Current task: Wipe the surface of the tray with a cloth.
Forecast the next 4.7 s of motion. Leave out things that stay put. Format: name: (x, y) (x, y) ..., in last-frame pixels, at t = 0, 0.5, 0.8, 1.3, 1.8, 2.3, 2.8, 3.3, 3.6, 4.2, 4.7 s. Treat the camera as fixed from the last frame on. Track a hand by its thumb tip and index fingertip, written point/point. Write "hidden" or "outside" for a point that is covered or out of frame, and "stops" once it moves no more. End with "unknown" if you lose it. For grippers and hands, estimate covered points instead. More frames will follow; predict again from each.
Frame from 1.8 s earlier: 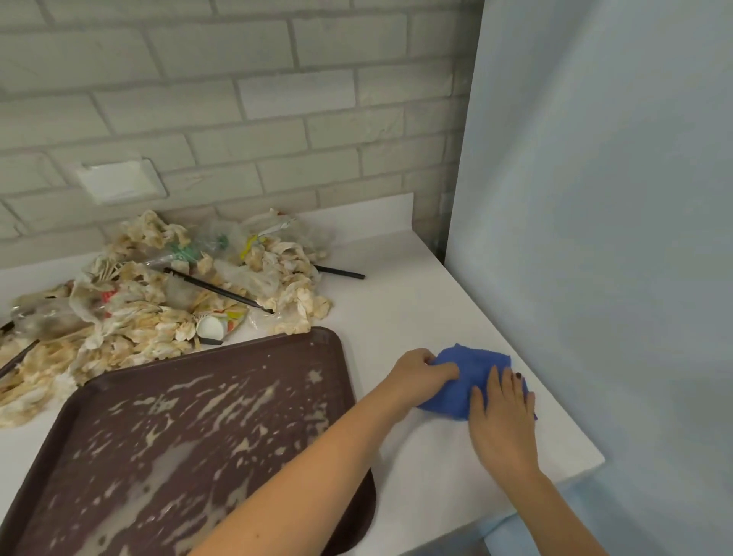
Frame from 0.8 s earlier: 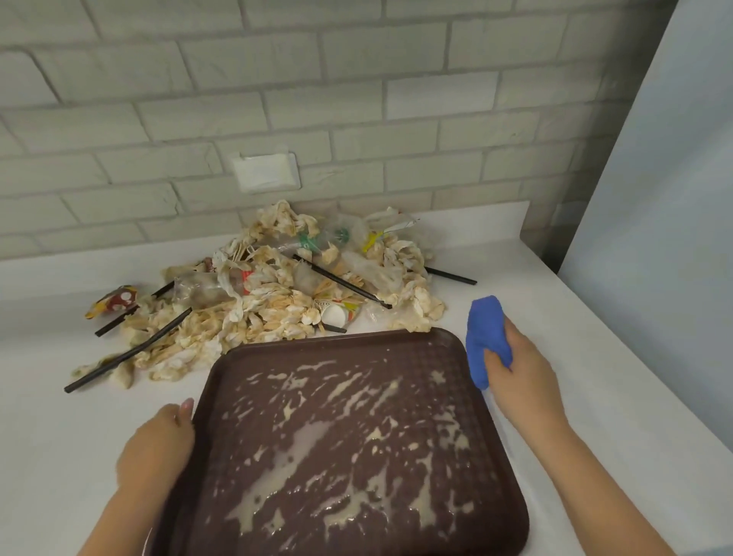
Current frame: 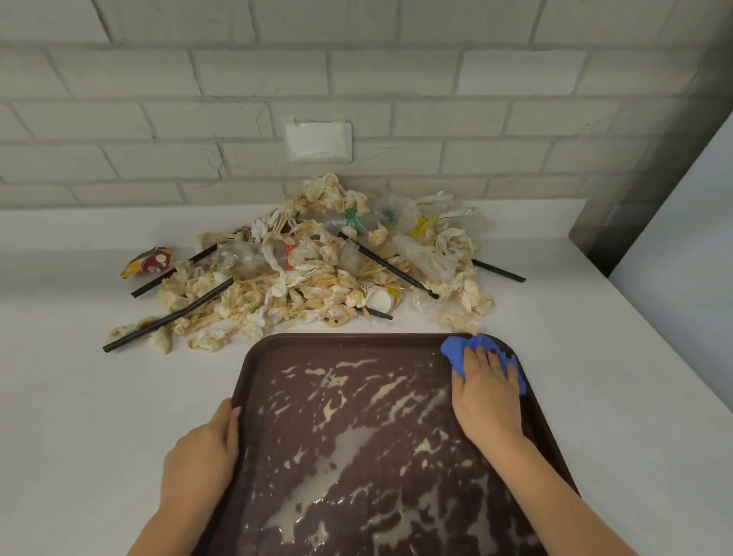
blue cloth: (481, 360) (378, 358) (313, 357) (255, 370) (298, 416) (283, 378) (351, 393) (472, 388) (395, 384) (295, 423) (496, 429)
brown plastic tray: (380, 453) (388, 451) (395, 448) (393, 444) (384, 449) (393, 447) (389, 458) (386, 454) (392, 454) (393, 455) (385, 458)
left hand: (233, 405)/(235, 406) (233, 405)/(237, 408) (234, 405)/(239, 407) (226, 407)/(240, 409) (225, 406)/(240, 404) (224, 406)/(240, 404) (224, 406)/(236, 398) (228, 405)/(241, 405) (226, 406)/(241, 407) (224, 406)/(242, 404) (222, 433)/(232, 425)
right hand: (457, 367)/(469, 340) (354, 368)/(362, 337) (290, 370)/(294, 342) (256, 374)/(249, 372) (296, 397)/(287, 401) (280, 393)/(269, 365) (368, 375)/(359, 382) (465, 403)/(468, 380) (377, 397)/(380, 368) (303, 406)/(293, 413) (496, 452)/(494, 411)

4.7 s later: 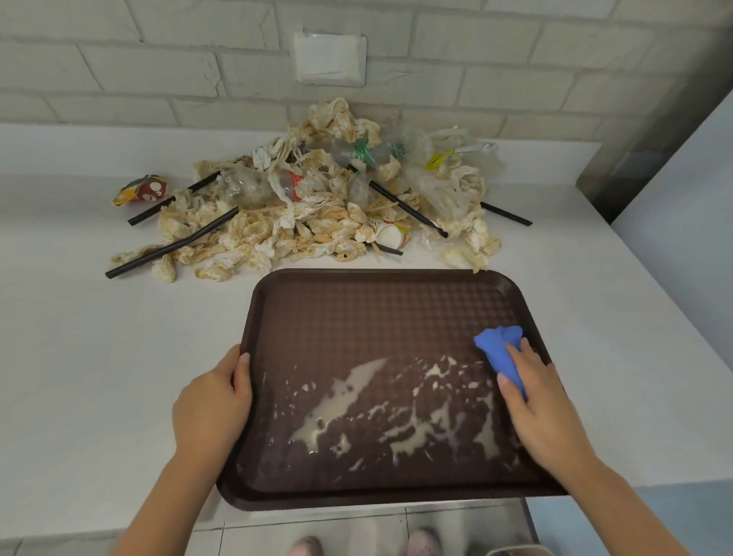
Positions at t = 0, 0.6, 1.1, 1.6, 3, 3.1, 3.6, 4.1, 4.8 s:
blue cloth: (504, 354) (371, 342) (269, 364) (279, 424) (390, 438) (415, 435) (327, 370) (414, 410) (362, 321)
brown plastic tray: (395, 382) (400, 379) (403, 378) (405, 380) (408, 372) (408, 373) (420, 397) stops
left hand: (242, 353)/(249, 348) (238, 349)/(249, 334) (241, 340)/(254, 336) (242, 339)/(246, 336) (251, 340)/(244, 343) (251, 341)/(244, 343) (261, 341)/(253, 348) stops
right hand: (504, 374)/(502, 339) (359, 365)/(364, 333) (258, 388)/(250, 365) (287, 406)/(273, 407) (404, 442)/(376, 463) (431, 435)/(403, 458) (334, 360)/(310, 362) (421, 428)/(400, 438) (366, 312)/(343, 313)

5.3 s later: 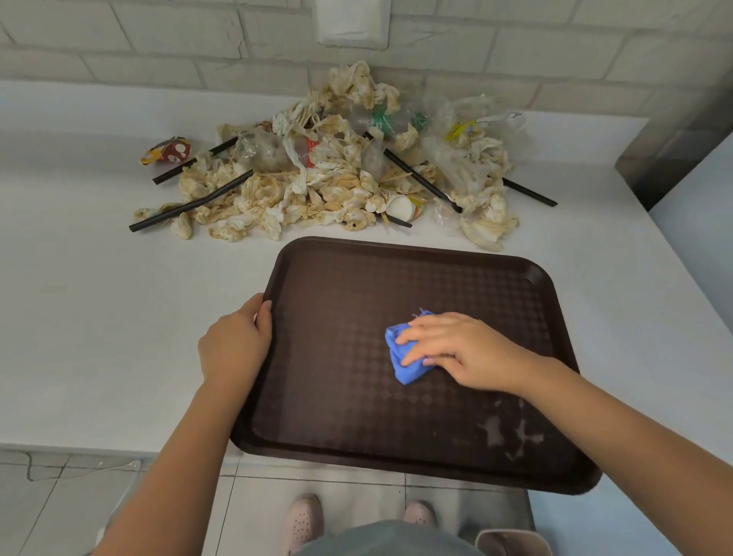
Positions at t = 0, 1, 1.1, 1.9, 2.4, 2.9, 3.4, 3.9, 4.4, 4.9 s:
blue cloth: (412, 347) (509, 356) (521, 372) (389, 394) (512, 381) (515, 404) (392, 360) (457, 295) (301, 282) (345, 382)
brown plastic tray: (412, 358) (400, 352) (402, 353) (405, 350) (405, 352) (406, 345) (410, 349) (413, 347) stops
left hand: (261, 298)/(261, 295) (265, 297)/(264, 295) (266, 299)/(265, 294) (271, 301)/(271, 301) (267, 304)/(266, 320) (269, 299)/(269, 304) (267, 301)/(268, 315) (273, 297)/(272, 310) (263, 294)/(271, 305) (267, 296)/(271, 301)
right hand: (421, 357)/(404, 362) (526, 379)/(506, 358) (531, 406)/(518, 376) (363, 436)/(371, 409) (516, 385)/(519, 345) (506, 449)/(522, 408) (400, 366)/(404, 327) (451, 287)/(466, 281) (302, 290)/(298, 277) (346, 401)/(339, 392)

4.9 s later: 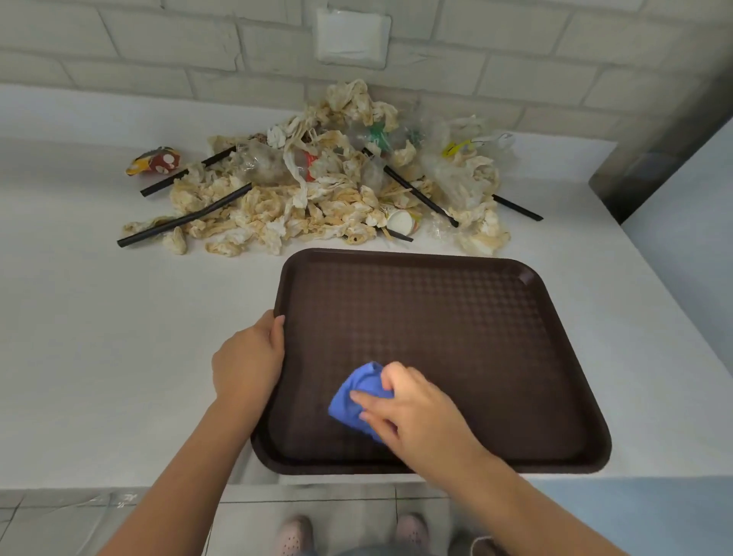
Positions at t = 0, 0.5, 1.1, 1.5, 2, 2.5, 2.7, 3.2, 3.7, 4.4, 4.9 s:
blue cloth: (363, 400) (482, 394) (532, 330) (527, 284) (527, 333) (458, 380) (379, 337) (318, 426) (573, 309) (620, 322) (620, 326)
brown plastic tray: (424, 355) (420, 361) (410, 364) (405, 362) (403, 361) (419, 351) (423, 340) (420, 342) (402, 353) (392, 371) (348, 397)
left hand: (275, 313)/(276, 318) (276, 314)/(275, 325) (287, 323)/(262, 331) (281, 324)/(261, 330) (281, 327)/(263, 334) (281, 323)/(267, 331) (265, 324)/(268, 339) (264, 326)/(263, 335) (276, 326)/(258, 324) (264, 339)/(255, 335) (128, 415)/(122, 397)
right hand: (367, 420)/(356, 410) (470, 399)/(475, 397) (537, 322)/(539, 302) (540, 278)/(533, 261) (549, 375)/(554, 351) (461, 460)/(474, 426) (384, 346)/(379, 324) (337, 457)/(330, 445) (604, 312)/(594, 299) (625, 361)/(619, 332) (491, 318)/(493, 284)

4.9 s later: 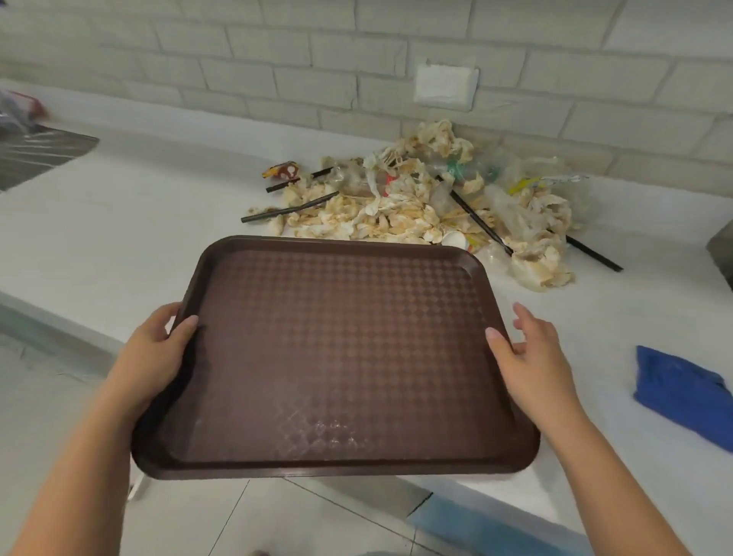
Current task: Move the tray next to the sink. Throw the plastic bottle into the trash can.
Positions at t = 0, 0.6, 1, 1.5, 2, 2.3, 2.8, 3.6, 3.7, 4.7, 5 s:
brown plastic tray: (341, 353) (256, 315) (247, 268) (209, 232) (222, 214) (230, 214) (223, 214) (226, 186) stops
clear plastic bottle with red label: (365, 180) (365, 180) (365, 180) (365, 180) (365, 180) (365, 180) (365, 180) (365, 180) (365, 180) (320, 133) (289, 82)
clear plastic bottle with green label: (448, 169) (448, 169) (448, 169) (448, 169) (448, 169) (448, 169) (448, 169) (448, 169) (448, 169) (424, 171) (419, 181)
left hand: (197, 315)/(198, 305) (6, 307)/(18, 293) (17, 233)/(26, 221) (16, 183)/(25, 176) (67, 152)/(76, 155) (90, 150)/(95, 158) (103, 164)/(100, 156) (228, 223)/(222, 220) (252, 216)/(255, 211) (319, 125)/(306, 77) (290, 85)/(281, 35)
right hand: (489, 326)/(506, 301) (294, 287)/(292, 279) (260, 232)/(270, 221) (206, 211)/(195, 188) (208, 186)/(220, 186) (220, 191)/(234, 182) (200, 180)/(225, 173) (275, 277)/(266, 265) (304, 283)/(293, 270) (414, 151)/(411, 148) (406, 171)/(403, 159)

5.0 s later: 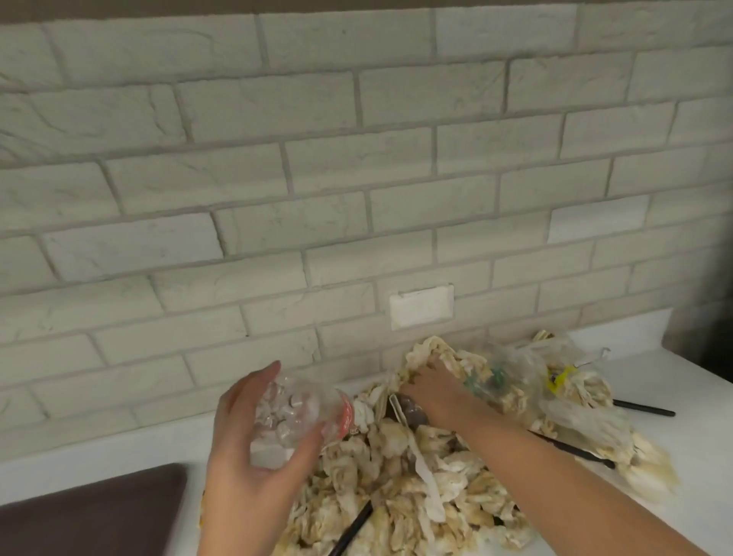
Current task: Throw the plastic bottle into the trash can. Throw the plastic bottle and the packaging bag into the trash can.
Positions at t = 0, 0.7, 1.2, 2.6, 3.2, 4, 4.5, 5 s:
clear plastic bottle with red label: (300, 415) outside hidden hidden hidden hidden hidden hidden
clear plastic bottle with green label: (426, 404) outside hidden hidden hidden hidden hidden hidden
clear plastic bottle with red label: hidden (443, 394) (443, 394) (443, 394) (443, 394) (442, 397) (446, 391) (422, 408)
white, green and yellow patterned packaging: (552, 486) (552, 486) (552, 486) (552, 486) (552, 486) (547, 489) (549, 478) (574, 483)
left hand: (332, 436)/(294, 370) outside/(585, 523) unknown
right hand: (422, 408)/(405, 391) outside unknown

